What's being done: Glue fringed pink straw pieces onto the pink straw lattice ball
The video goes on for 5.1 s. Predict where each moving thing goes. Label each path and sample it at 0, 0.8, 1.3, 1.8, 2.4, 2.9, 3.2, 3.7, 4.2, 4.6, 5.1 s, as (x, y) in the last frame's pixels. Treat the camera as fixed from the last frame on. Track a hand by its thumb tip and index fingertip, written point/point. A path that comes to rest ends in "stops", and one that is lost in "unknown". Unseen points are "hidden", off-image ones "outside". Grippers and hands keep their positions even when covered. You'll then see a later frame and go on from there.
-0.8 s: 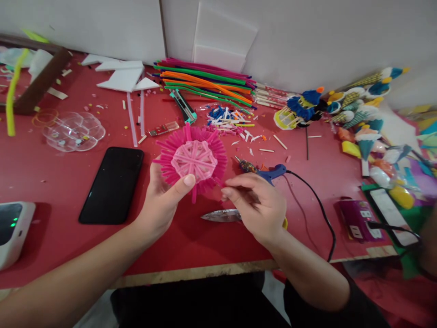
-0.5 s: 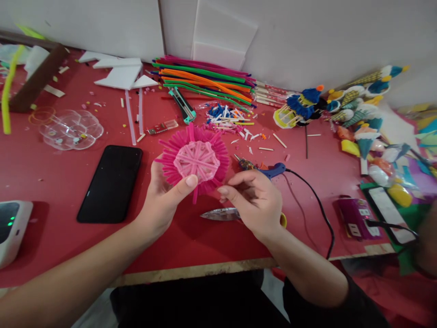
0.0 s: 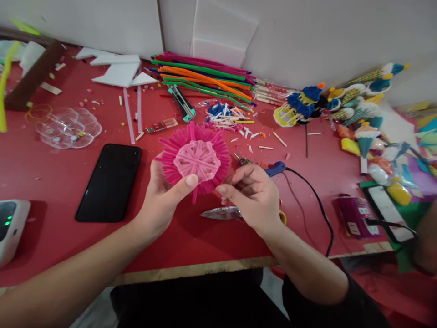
pink straw lattice ball with fringe: (196, 159) (197, 160) (197, 161) (186, 152) (184, 149) (186, 152) (186, 153) (186, 153) (186, 153) (185, 152) (184, 150)
blue hot glue gun: (264, 169) (264, 169) (264, 169) (261, 172) (259, 182) (255, 197) (256, 195) (257, 196) (257, 196) (257, 193) (259, 192)
small pink straw piece: (212, 189) (212, 189) (212, 188) (207, 187) (196, 186) stops
left hand: (197, 174)/(179, 161) (198, 175)/(178, 159) (198, 176)/(177, 157) (170, 162)/(170, 163) (167, 159)/(165, 159) (169, 161)/(166, 164) (170, 162)/(163, 166) (170, 162)/(165, 165) (171, 161)/(166, 163) stops
right hand: (215, 188)/(235, 185) (214, 186)/(233, 185) (216, 187)/(222, 195) (276, 176)/(261, 160) unknown

